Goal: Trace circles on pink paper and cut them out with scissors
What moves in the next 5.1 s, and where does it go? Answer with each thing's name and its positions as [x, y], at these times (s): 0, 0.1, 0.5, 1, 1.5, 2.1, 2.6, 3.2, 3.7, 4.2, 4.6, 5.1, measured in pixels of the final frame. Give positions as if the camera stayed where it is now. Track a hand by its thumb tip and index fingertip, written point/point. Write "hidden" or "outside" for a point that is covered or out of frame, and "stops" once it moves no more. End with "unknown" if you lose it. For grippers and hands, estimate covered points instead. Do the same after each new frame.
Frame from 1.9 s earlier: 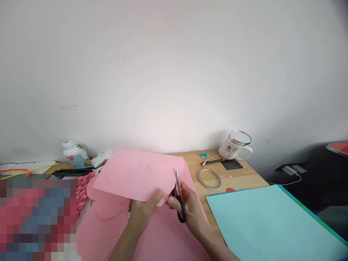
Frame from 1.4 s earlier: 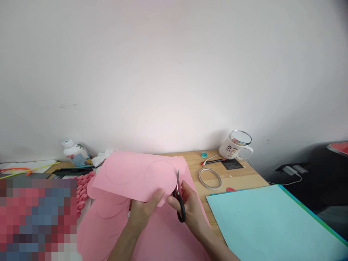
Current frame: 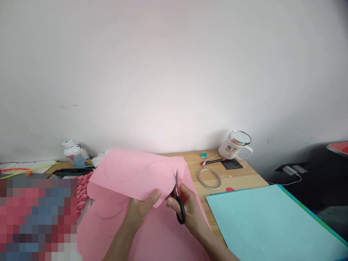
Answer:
pink paper sheet with traced circles: [138, 175] [138, 175] [138, 174] [138, 173] [138, 172] [138, 172] [139, 171] [138, 175] [127, 169] [129, 171] [133, 173] [142, 173]
black-handled scissors: [177, 196] [177, 196] [177, 196] [176, 196] [176, 195] [175, 196] [175, 196] [175, 197] [165, 218] [169, 208] [165, 204] [170, 203]
left hand: [161, 191]/[157, 177] [160, 191]/[158, 177] [159, 190]/[158, 178] [158, 189]/[160, 182] [158, 190]/[156, 174] [155, 189]/[153, 172] [153, 189]/[148, 169] [172, 200]/[174, 202] [145, 177]/[150, 179] [142, 175]/[151, 176] [146, 177]/[152, 169] [155, 183]/[161, 181]
right hand: [166, 200]/[174, 199] [166, 199]/[174, 200] [166, 200]/[174, 201] [166, 203]/[172, 200] [167, 202]/[171, 200] [166, 202]/[169, 198] [166, 202]/[169, 198] [162, 201]/[170, 201] [159, 241]/[157, 224] [176, 215]/[162, 220] [163, 212]/[159, 212] [165, 210]/[164, 206]

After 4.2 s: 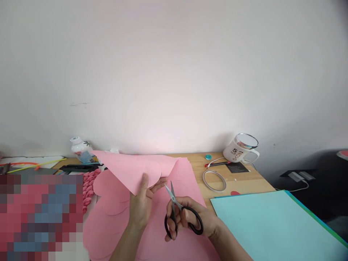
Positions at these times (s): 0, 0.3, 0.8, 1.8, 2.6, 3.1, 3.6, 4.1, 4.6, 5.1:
pink paper sheet with traced circles: [137, 169] [141, 171] [149, 171] [152, 175] [152, 177] [153, 177] [152, 176] stops
black-handled scissors: [176, 207] [172, 203] [178, 202] [181, 196] stops
left hand: [150, 173]/[158, 175] [154, 175]/[159, 168] [163, 182]/[168, 180] [166, 188]/[162, 178] [168, 191]/[166, 193] [169, 190]/[171, 194] [168, 191]/[167, 189] [168, 191]/[166, 184] [168, 191]/[166, 190] [168, 191]/[165, 187]
right hand: [185, 215]/[169, 219] [171, 211]/[166, 211] [173, 209]/[171, 205] [172, 201]/[176, 202] [171, 202]/[179, 203] [171, 202]/[180, 203] [172, 202]/[178, 203] [170, 202]/[179, 205] stops

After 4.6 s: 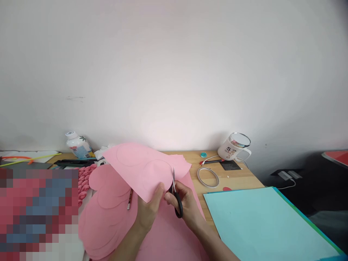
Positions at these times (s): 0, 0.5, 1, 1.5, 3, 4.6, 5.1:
black-handled scissors: [175, 191] [175, 192] [175, 191] [175, 191] [175, 191] [171, 197] [172, 197]
left hand: [163, 185]/[161, 185] [162, 185]/[160, 182] [161, 186]/[160, 184] [161, 186]/[160, 187] [161, 185]/[159, 181] [163, 184]/[159, 176] [162, 184]/[161, 180]
right hand: [165, 196]/[173, 199] [164, 197]/[175, 198] [163, 197]/[173, 199] [164, 196]/[173, 198] [164, 197]/[173, 199] [159, 203]/[166, 202] [160, 203]/[166, 202]

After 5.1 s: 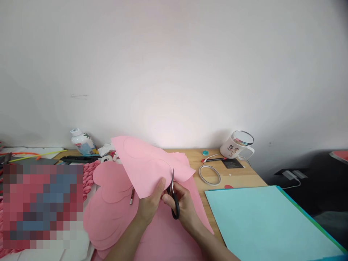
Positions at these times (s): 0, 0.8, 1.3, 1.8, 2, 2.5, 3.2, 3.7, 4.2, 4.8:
pink paper sheet with traced circles: [151, 165] [151, 163] [152, 162] [152, 161] [151, 161] [152, 160] [154, 160] [155, 161] [158, 163] [158, 163]
left hand: [163, 180]/[162, 176] [162, 179]/[160, 178] [164, 179]/[161, 186] [164, 180]/[162, 186] [162, 179]/[158, 182] [161, 178]/[159, 179] [161, 178]/[159, 175] [164, 180]/[164, 177] [164, 181]/[166, 179] [164, 180]/[165, 175]

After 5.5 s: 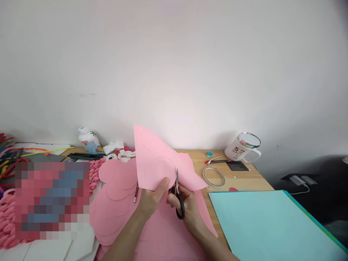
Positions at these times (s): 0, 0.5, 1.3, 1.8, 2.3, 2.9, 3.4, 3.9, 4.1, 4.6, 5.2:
pink paper sheet with traced circles: [162, 162] [163, 161] [163, 161] [172, 163] [181, 171] stops
left hand: [167, 179]/[167, 177] [167, 179]/[166, 180] [168, 179]/[168, 180] [166, 175]/[166, 170] [168, 176]/[164, 174] [167, 177]/[166, 174] [168, 178]/[168, 180] [168, 178]/[167, 180] [167, 178]/[165, 176] [168, 179]/[167, 181] [167, 179]/[166, 180]
right hand: [165, 196]/[171, 200] [167, 197]/[171, 199] [166, 197]/[169, 196] [166, 195]/[167, 194] [166, 194]/[172, 197] [169, 195]/[174, 197] [167, 195]/[173, 197] [168, 194]/[170, 198] [167, 194]/[170, 199] stops

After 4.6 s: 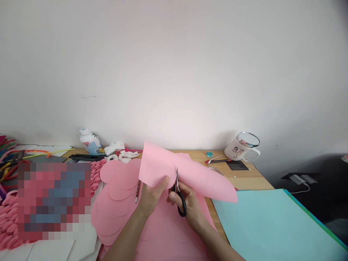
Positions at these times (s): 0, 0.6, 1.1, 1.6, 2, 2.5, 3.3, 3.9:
pink paper sheet with traced circles: [183, 170] [182, 169] [182, 168] [182, 168] [181, 168] [184, 168] [182, 172] [182, 184]
black-handled scissors: [178, 191] [177, 190] [177, 190] [178, 191] [178, 191] [179, 192] [174, 195] outside
left hand: [169, 178]/[168, 180] [168, 178]/[167, 179] [168, 178]/[166, 174] [168, 178]/[166, 176] [168, 178]/[166, 176] [167, 177]/[166, 168] [166, 173]/[164, 165] [165, 176]/[167, 173]
right hand: [168, 193]/[171, 200] [169, 193]/[171, 201] [169, 194]/[172, 201] [170, 196]/[173, 201] [170, 196]/[174, 201] [167, 195]/[176, 198] [164, 198]/[167, 197] outside

